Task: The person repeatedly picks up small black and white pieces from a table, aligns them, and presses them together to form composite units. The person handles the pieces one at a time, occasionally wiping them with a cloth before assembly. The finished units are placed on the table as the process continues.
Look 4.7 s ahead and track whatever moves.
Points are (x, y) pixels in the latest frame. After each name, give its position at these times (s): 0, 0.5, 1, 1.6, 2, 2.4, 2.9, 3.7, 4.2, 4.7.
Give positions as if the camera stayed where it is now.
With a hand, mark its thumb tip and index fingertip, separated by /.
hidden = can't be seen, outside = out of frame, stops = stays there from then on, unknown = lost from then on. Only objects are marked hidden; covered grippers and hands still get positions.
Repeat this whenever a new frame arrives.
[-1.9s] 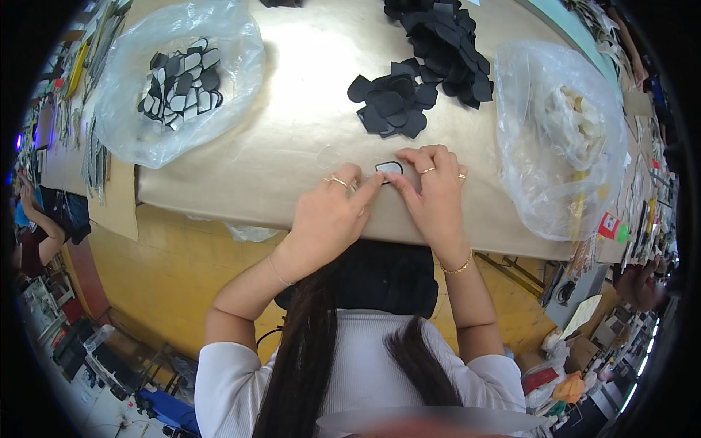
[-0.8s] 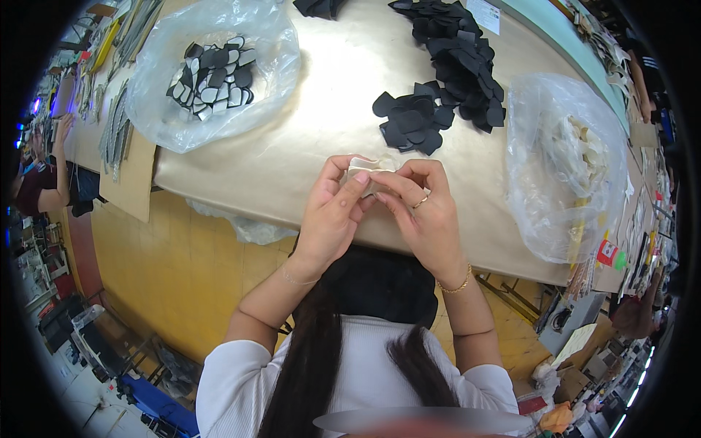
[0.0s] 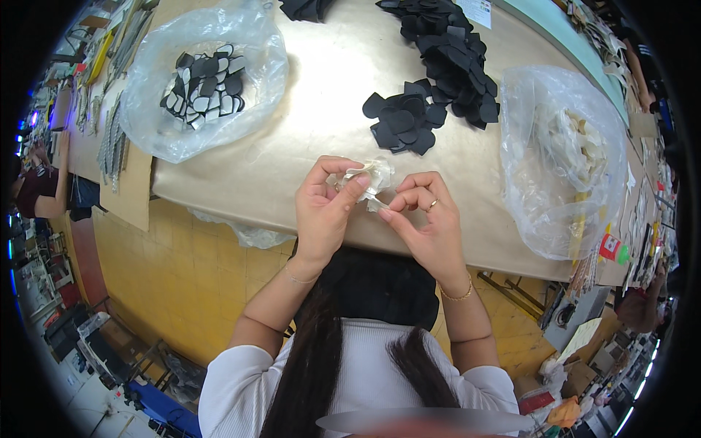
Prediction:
bunch of white adhesive patches: (366, 182) (366, 210) (369, 233) (372, 231) (346, 205) (426, 192) (385, 185) (373, 187) (365, 189) (357, 204)
small pile of black tabs: hidden hidden hidden hidden hidden hidden hidden (413, 135) (391, 169) (386, 174)
white adhesive patch: hidden (417, 196) (405, 222) (409, 229) (447, 203) (436, 230) (449, 210) (428, 162) (403, 188) (407, 201)
scrap of backing paper: hidden hidden hidden hidden (362, 171) (466, 175) (521, 189) hidden hidden hidden
left hand: (361, 176)/(355, 164) (388, 195)/(395, 196) (396, 223)/(408, 210) (400, 224)/(407, 213) (349, 171)/(351, 168) (460, 163)/(458, 155) (412, 157)/(411, 145) (404, 134)/(394, 114) (377, 150)/(377, 142) (363, 161)/(362, 155)
right hand: (383, 212)/(394, 208) (418, 198)/(420, 183) (406, 218)/(416, 215) (405, 221)/(413, 213) (446, 200)/(452, 199) (444, 229)/(449, 229) (455, 207)/(458, 206) (433, 153)/(438, 158) (406, 183)/(415, 180) (412, 194)/(417, 192)

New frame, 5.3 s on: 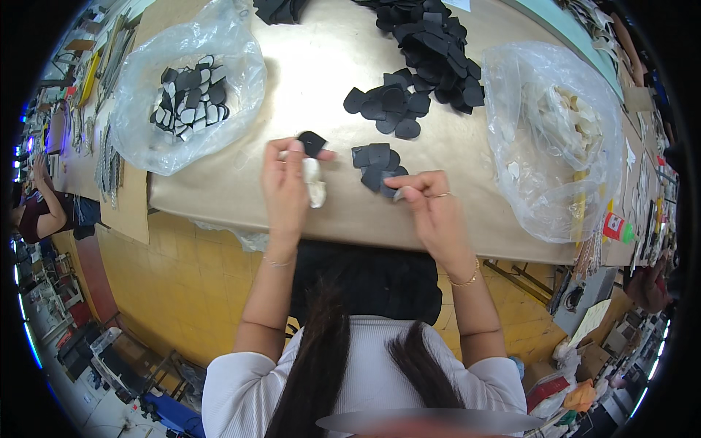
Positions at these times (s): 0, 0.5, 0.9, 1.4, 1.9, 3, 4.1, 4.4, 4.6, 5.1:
bunch of white adhesive patches: (313, 182) (354, 218) (330, 220) (328, 227) hidden hidden (356, 230) hidden hidden hidden
black rounded tab: hidden (429, 197) (457, 202) (419, 185) (417, 188) (412, 193) (421, 184) stops
black rounded tab: (311, 142) (372, 210) (363, 190) (360, 205) stops
white adhesive patch: (399, 195) (450, 208) (481, 205) (451, 194) (419, 187) (415, 197) (421, 185) stops
white adhesive patch: hidden hidden (412, 228) (412, 228) (412, 228) (412, 228) (409, 226) (409, 213) (409, 205) (350, 212)
left hand: (301, 142)/(309, 143) (376, 192)/(366, 191) (366, 197)/(355, 201) (358, 206)/(337, 195) (402, 249)/(407, 229) (413, 261)/(423, 228) (381, 206)/(384, 194) (370, 231)/(373, 214) (368, 232)/(376, 212) (351, 244)/(353, 223)
right hand: (399, 189)/(406, 185) (460, 198)/(462, 197) (485, 193)/(482, 194) (461, 180)/(454, 185) (421, 181)/(425, 175) (418, 195)/(420, 188) (407, 232)/(411, 218) (411, 222)/(412, 215) (412, 205)/(414, 202) (366, 209)/(368, 201)

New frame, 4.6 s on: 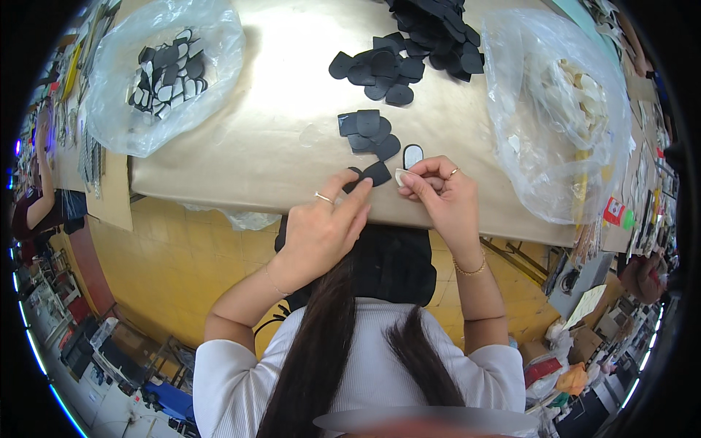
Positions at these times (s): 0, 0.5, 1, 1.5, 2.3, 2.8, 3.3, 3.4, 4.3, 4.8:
black rounded tab: (377, 173) (377, 173) (377, 173) (377, 173) (377, 173) (377, 173) (377, 173) (393, 159) (387, 166) (387, 166)
white adhesive patch: (401, 176) (338, 185) (337, 186) (346, 180) (345, 180) (346, 179) hidden hidden hidden (348, 179)
white adhesive patch: hidden hidden hidden hidden hidden hidden (423, 155) (423, 155) (413, 166) (391, 170)
left hand: (358, 207)/(366, 185) (339, 220)/(341, 197) (341, 224)/(345, 197) (335, 224)/(350, 192) (344, 211)/(340, 185) (352, 196)/(343, 172) (378, 189)/(375, 167) (388, 182)/(388, 159) (368, 203)/(374, 185) (370, 210)/(380, 187)
right hand: (404, 178)/(407, 175) (354, 182)/(356, 174) (357, 180)/(358, 172) (358, 175)/(368, 165) (360, 186)/(360, 170) (368, 189)/(373, 179) (428, 153)/(429, 147) (428, 153)/(429, 147) (416, 167)/(413, 161) (398, 170)/(404, 163)

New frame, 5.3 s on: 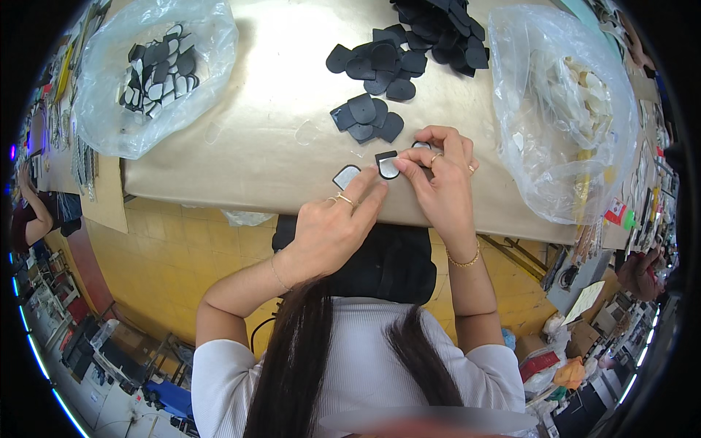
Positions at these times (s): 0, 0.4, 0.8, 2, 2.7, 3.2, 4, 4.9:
bunch of white adhesive patches: hidden hidden hidden (272, 192) (273, 190) (308, 189) (305, 139) hidden
black rounded tab: (421, 146) (421, 146) (421, 146) (377, 185) hidden hidden hidden hidden
black rounded tab: (387, 164) (386, 163) (386, 163) (383, 179) hidden hidden hidden hidden
white adhesive patch: (421, 146) (421, 146) (421, 146) (376, 187) hidden hidden hidden hidden
white adhesive patch: hidden hidden hidden hidden hidden (408, 145) (441, 131) (408, 166)
left hand: (370, 208)/(380, 187) (370, 206)/(384, 178) (370, 205)/(385, 180) (256, 165)/(284, 155) (268, 194)/(253, 151) (313, 182)/(318, 148) (352, 109)/(345, 111) (290, 95)/(297, 99)
right hand: (395, 165)/(401, 158) (395, 164)/(400, 158) (394, 158)/(409, 154) (378, 195)/(383, 170) (241, 126)/(213, 112) (405, 154)/(408, 145) (447, 126)/(443, 121) (383, 150)/(380, 135)

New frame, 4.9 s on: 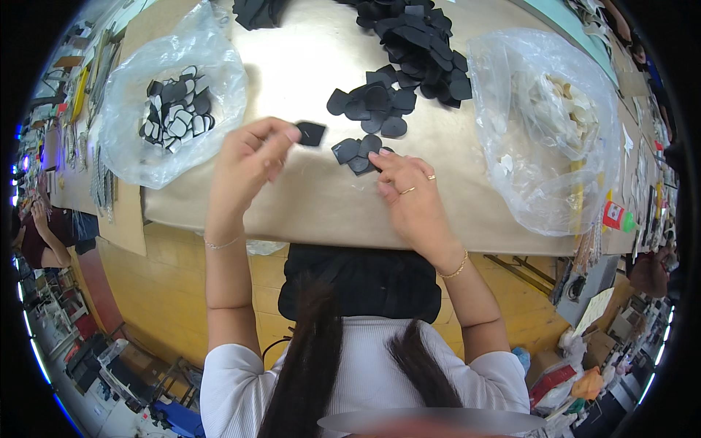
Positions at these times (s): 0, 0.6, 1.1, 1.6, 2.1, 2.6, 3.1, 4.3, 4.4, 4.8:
bunch of white adhesive patches: hidden hidden hidden hidden hidden (326, 249) (311, 232) hidden hidden hidden
black rounded tab: (310, 134) (373, 214) (373, 214) (373, 217) (377, 212) (373, 217) hidden hidden hidden hidden
white adhesive patch: (405, 196) (387, 218) (374, 219) (373, 218) (377, 212) (373, 217) hidden hidden hidden hidden
white adhesive patch: hidden hidden hidden hidden hidden hidden (321, 209) hidden hidden (400, 185)
left hand: (296, 136)/(303, 140) (357, 211)/(353, 204) (355, 250)/(368, 233) (354, 251)/(373, 225) (355, 252)/(374, 225) (348, 252)/(343, 239) (315, 200)/(322, 210) (352, 157)/(355, 149) (354, 141)/(351, 135) (364, 193)/(354, 191)
right hand: (381, 182)/(378, 169) (390, 210)/(393, 207) (377, 215)/(381, 208) (377, 213)/(380, 208) (381, 196)/(394, 186) (366, 212)/(368, 199) (336, 213)/(326, 191) (383, 198)/(375, 191) (384, 199)/(376, 192) (401, 191)/(401, 184)

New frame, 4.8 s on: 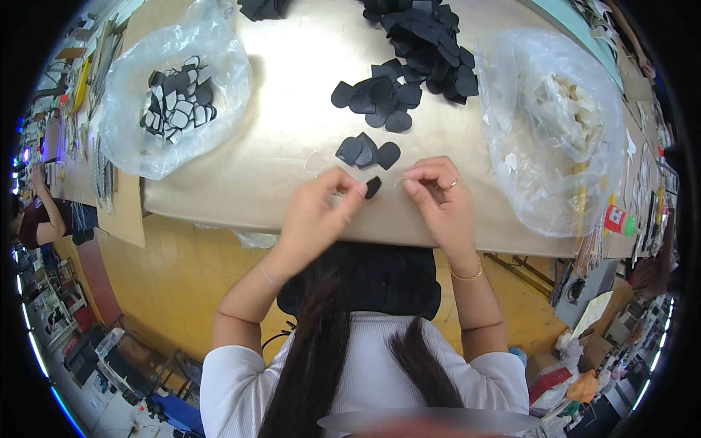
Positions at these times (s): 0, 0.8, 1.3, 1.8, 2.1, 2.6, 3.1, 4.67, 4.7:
black rounded tab: (372, 187) (360, 201) (361, 200) (361, 202) (361, 202) (366, 203) (365, 202) hidden hidden
white adhesive patch: (403, 181) (362, 203) (361, 201) (360, 203) (360, 202) (367, 203) (366, 202) hidden hidden
left hand: (366, 187)/(356, 186) (345, 230)/(350, 213) (348, 232)/(359, 206) (348, 230)/(352, 206) (348, 232)/(351, 207) (347, 231)/(351, 208) (349, 231)/(352, 205) (320, 200)/(359, 186) (319, 198)/(358, 184)
right hand: (404, 186)/(404, 179) (367, 198)/(373, 198) (365, 197)/(374, 201) (365, 203)/(374, 207) (367, 200)/(373, 201) (390, 199)/(399, 190) (374, 222)/(387, 189) (361, 205)/(354, 193) (363, 203)/(359, 191)

